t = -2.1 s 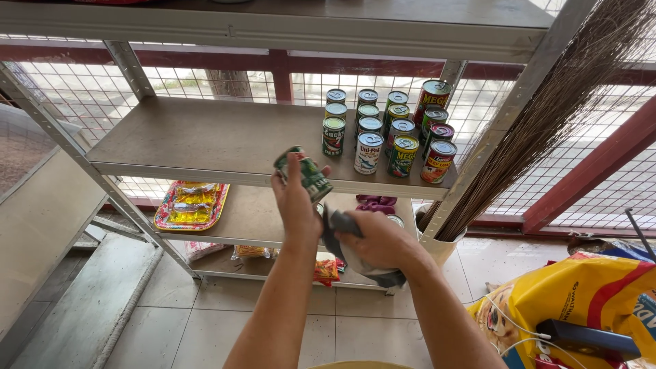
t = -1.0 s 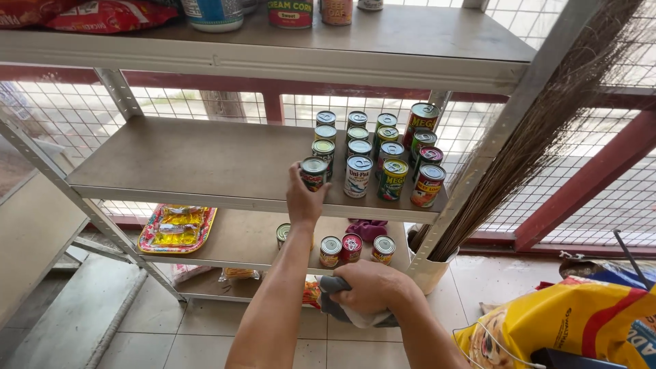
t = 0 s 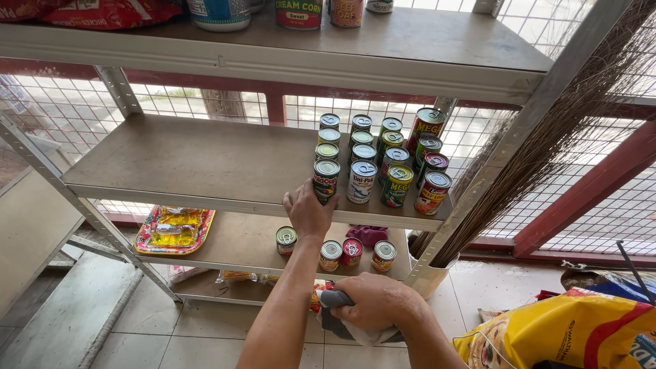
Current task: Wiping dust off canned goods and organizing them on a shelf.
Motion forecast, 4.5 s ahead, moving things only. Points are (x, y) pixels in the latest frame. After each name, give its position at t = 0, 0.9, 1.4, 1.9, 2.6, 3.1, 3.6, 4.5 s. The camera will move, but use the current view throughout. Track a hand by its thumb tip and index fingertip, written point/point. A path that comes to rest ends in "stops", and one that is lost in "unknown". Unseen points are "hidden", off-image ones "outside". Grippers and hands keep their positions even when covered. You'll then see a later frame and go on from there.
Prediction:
grey wiping cloth: (351, 320) hidden hidden hidden (377, 230) (338, 216) (367, 219) (378, 204)
white Uni-Pak can: (379, 6) outside outside outside (325, 225) hidden hidden (365, 237)
left hand: (337, 197)/(314, 181) outside outside outside (311, 200)/(308, 210) (327, 196)/(331, 194) (355, 189)/(349, 176) (394, 236)/(357, 201)

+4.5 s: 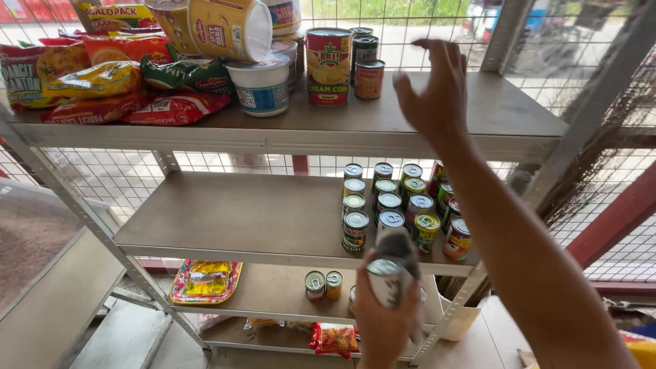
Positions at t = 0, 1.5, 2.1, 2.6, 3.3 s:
grey wiping cloth: (398, 256) (441, 304) (447, 310) stops
white Uni-Pak can: (387, 286) (423, 315) (430, 330) (430, 329) (433, 320)
dark green can: (365, 51) hidden (441, 76) (469, 92) (474, 83)
yellow Argentina corned beef can: (361, 33) hidden (409, 70) (432, 85) (442, 70)
left hand: (415, 287)/(379, 253) (423, 304)/(421, 291) (417, 316)/(422, 292) (417, 315)/(420, 292) (424, 308)/(426, 294)
right hand: (400, 77)/(414, 50) (376, 47)/(382, 37) (410, 64)/(419, 48) (444, 86)/(448, 57) (325, 72)/(332, 32)

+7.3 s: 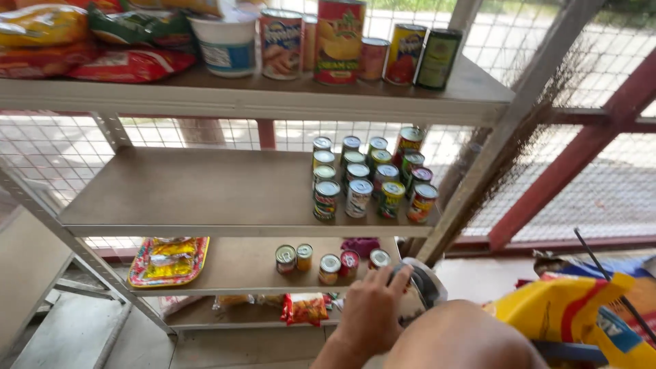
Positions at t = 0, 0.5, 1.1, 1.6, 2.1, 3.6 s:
grey wiping cloth: (425, 284) (439, 295) (357, 263) (361, 214) (345, 232) (354, 233)
white Uni-Pak can: (412, 294) (421, 302) (382, 267) (352, 239) hidden hidden
left hand: (419, 305)/(406, 261) (424, 331)/(419, 273) (384, 252)/(351, 222) (333, 218)/(339, 217) (314, 214)/(326, 216) (326, 205)/(330, 214)

